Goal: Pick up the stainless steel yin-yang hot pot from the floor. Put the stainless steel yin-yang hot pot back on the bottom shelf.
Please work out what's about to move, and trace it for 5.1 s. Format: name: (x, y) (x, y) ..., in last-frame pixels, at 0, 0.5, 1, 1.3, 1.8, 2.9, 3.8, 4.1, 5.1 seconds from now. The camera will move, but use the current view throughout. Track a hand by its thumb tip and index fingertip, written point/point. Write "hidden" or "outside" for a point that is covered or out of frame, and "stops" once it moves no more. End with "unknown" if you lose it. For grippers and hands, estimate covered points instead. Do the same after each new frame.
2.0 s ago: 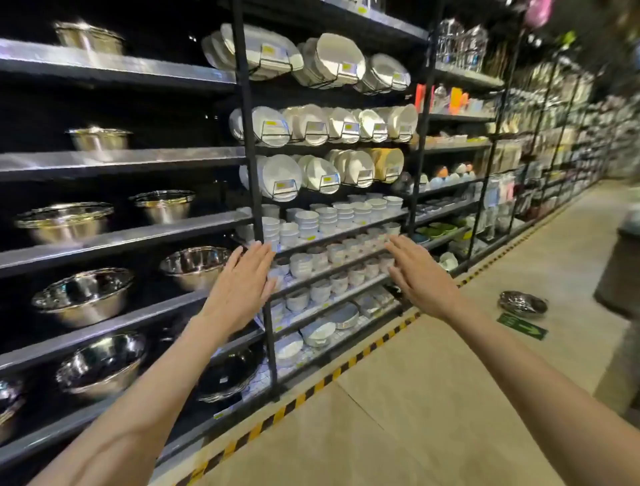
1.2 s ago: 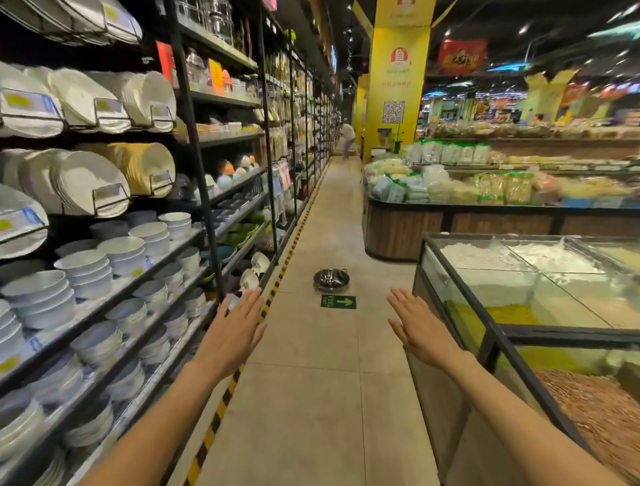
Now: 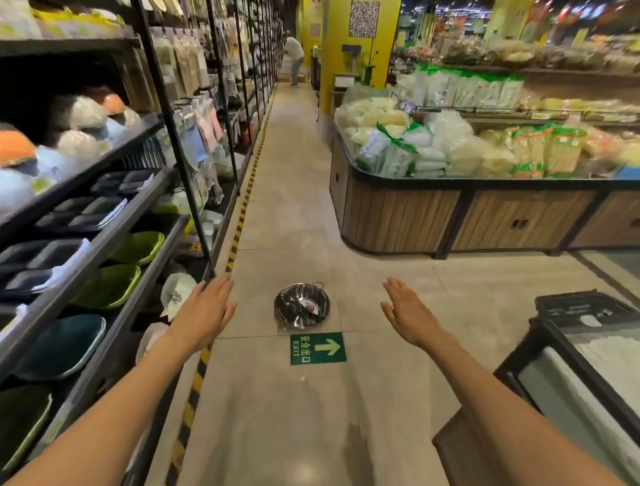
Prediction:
stainless steel divided hot pot: (302, 306) (302, 306) (302, 306) (302, 306) (301, 308) (290, 230) (248, 181) (211, 220) hidden
left hand: (237, 298)/(234, 273) (263, 232)/(260, 221) (273, 286)/(271, 277) (275, 307)/(271, 298) (279, 309)/(277, 297) (264, 235)/(256, 224) (218, 208)/(192, 192) (197, 262)/(150, 255) unknown
right hand: (382, 300)/(385, 279) (341, 237)/(343, 229) (327, 289)/(329, 282) (322, 307)/(326, 299) (323, 307)/(327, 300) (315, 234)/(323, 220) (276, 172)/(268, 150) (239, 200)/(211, 186) unknown

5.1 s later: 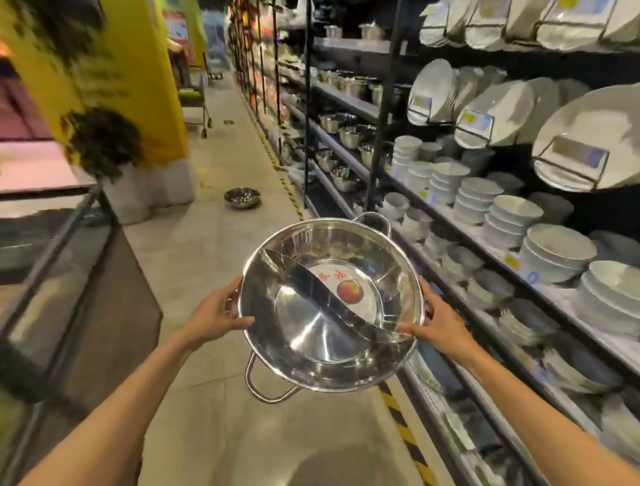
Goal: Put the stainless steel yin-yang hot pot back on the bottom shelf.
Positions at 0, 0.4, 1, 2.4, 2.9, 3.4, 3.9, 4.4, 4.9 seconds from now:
stainless steel divided hot pot: (331, 304) (292, 223) (253, 163) (282, 150) (299, 187) (312, 216) (329, 214) (337, 217) (339, 220)
left hand: (256, 322)/(252, 276) (244, 238)/(241, 219) (220, 174)/(216, 156) (273, 142)/(285, 140) unknown
right hand: (392, 330)/(407, 272) (338, 241)/(343, 207) (289, 182)/(294, 160) (285, 169)/(305, 170) unknown

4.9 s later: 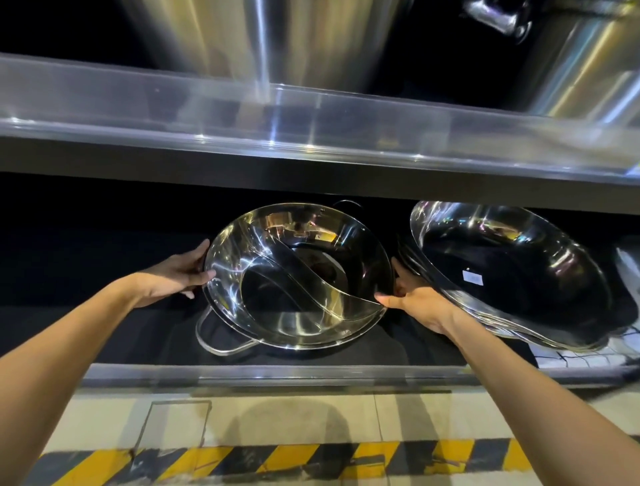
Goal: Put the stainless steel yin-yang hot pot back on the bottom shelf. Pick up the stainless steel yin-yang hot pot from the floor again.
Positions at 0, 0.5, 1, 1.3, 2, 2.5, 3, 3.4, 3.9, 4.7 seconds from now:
stainless steel divided hot pot: (298, 276) (294, 281) (277, 274) stops
left hand: (218, 277)/(211, 241) (112, 302)/(114, 293) unknown
right hand: (374, 300)/(392, 261) (347, 292)/(350, 295) unknown

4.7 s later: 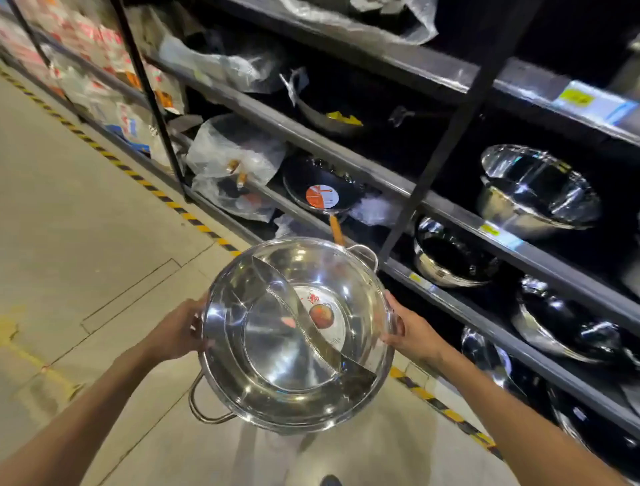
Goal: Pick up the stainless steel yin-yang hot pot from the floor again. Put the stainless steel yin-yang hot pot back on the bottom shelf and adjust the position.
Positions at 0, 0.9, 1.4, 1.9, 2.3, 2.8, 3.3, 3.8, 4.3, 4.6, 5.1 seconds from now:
stainless steel divided hot pot: (297, 334) (453, 408) (424, 374) (409, 348) (413, 325) (415, 309) (412, 304) stops
left hand: (208, 346)/(227, 321) (403, 368)/(411, 325) (382, 328)/(391, 309) (381, 315)/(388, 299) (382, 302)/(387, 292) (389, 289)/(390, 275) (390, 286)/(389, 272) (390, 303)/(390, 291) (391, 316)/(380, 300) (391, 313)/(388, 298) (386, 310)/(380, 291)
right hand: (373, 334)/(386, 284) (533, 471)/(576, 426) (479, 416)/(500, 389) (450, 380)/(465, 361) (452, 352)/(455, 341) (448, 334)/(460, 324) (446, 327)/(458, 318) (449, 322)/(460, 320) (440, 333)/(447, 330) (430, 331)/(450, 325) (427, 333)/(446, 328)

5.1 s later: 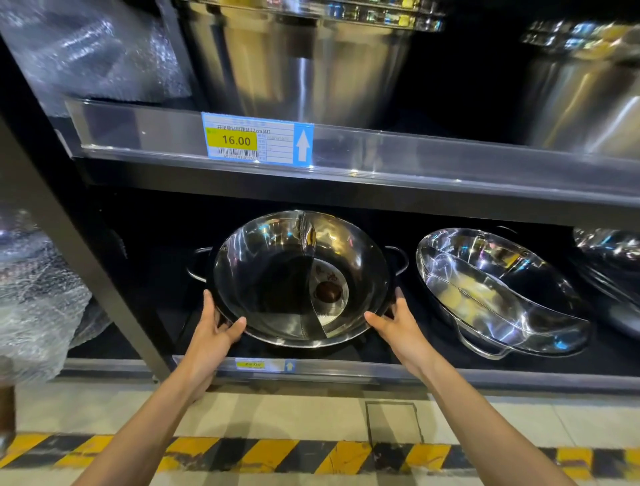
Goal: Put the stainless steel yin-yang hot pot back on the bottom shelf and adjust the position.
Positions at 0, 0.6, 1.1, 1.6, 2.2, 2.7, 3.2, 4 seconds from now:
stainless steel divided hot pot: (301, 279) (290, 274) (285, 270) stops
left hand: (244, 320)/(208, 284) (219, 308)/(196, 279) (218, 299)/(190, 274) (546, 374)/(534, 362) (513, 342)/(463, 335) (464, 335)/(451, 311) (447, 312)/(441, 295) (451, 310)/(423, 277)
right hand: (364, 316)/(391, 281) (347, 317)/(381, 285) (356, 308)/(382, 283) (613, 328)/(613, 313) (590, 338)/(586, 327) (586, 331)/(593, 319) (573, 330)/(579, 315) (575, 320)/(581, 300)

